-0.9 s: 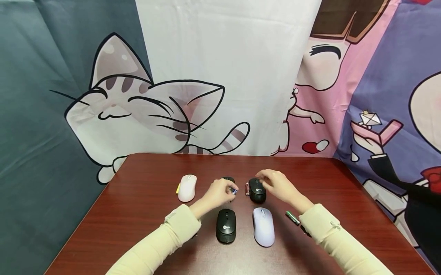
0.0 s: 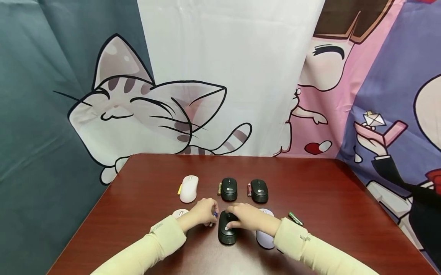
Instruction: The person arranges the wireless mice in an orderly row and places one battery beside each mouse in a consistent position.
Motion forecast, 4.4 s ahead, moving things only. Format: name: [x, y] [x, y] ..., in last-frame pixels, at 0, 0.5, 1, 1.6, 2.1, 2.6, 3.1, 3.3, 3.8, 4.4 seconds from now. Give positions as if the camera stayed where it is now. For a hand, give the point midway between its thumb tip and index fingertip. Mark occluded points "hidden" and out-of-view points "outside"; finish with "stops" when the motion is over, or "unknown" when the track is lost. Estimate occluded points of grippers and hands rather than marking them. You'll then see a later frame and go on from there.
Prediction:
blue battery: [216, 214] [216, 216] [217, 221] stops
green and black battery: [295, 218] [295, 218] [295, 218] [295, 218] [295, 218] [295, 218] [295, 218] [295, 218] [295, 218] [298, 227]
left hand: [215, 220] [215, 222] [217, 219] [219, 216] [228, 212] [265, 210] [279, 219] [286, 222] [295, 218] [296, 227]
right hand: [226, 221] [226, 226] [226, 227] [229, 221] [257, 190] [286, 181] [307, 181] [314, 184] [320, 186] [315, 183]

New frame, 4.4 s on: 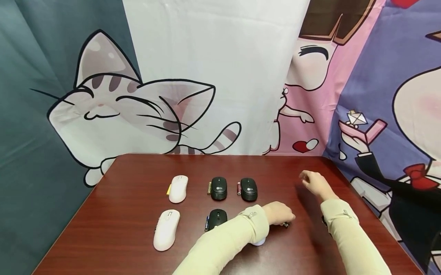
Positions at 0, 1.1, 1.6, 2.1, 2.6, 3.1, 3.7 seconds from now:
green and black battery: [285, 224] [273, 204] [245, 195] [237, 206] [237, 223] [240, 224] [243, 223]
left hand: [284, 224] [274, 209] [247, 198] [240, 205] [241, 220] stops
right hand: [302, 180] [289, 181] [268, 191] [249, 210] [250, 222] stops

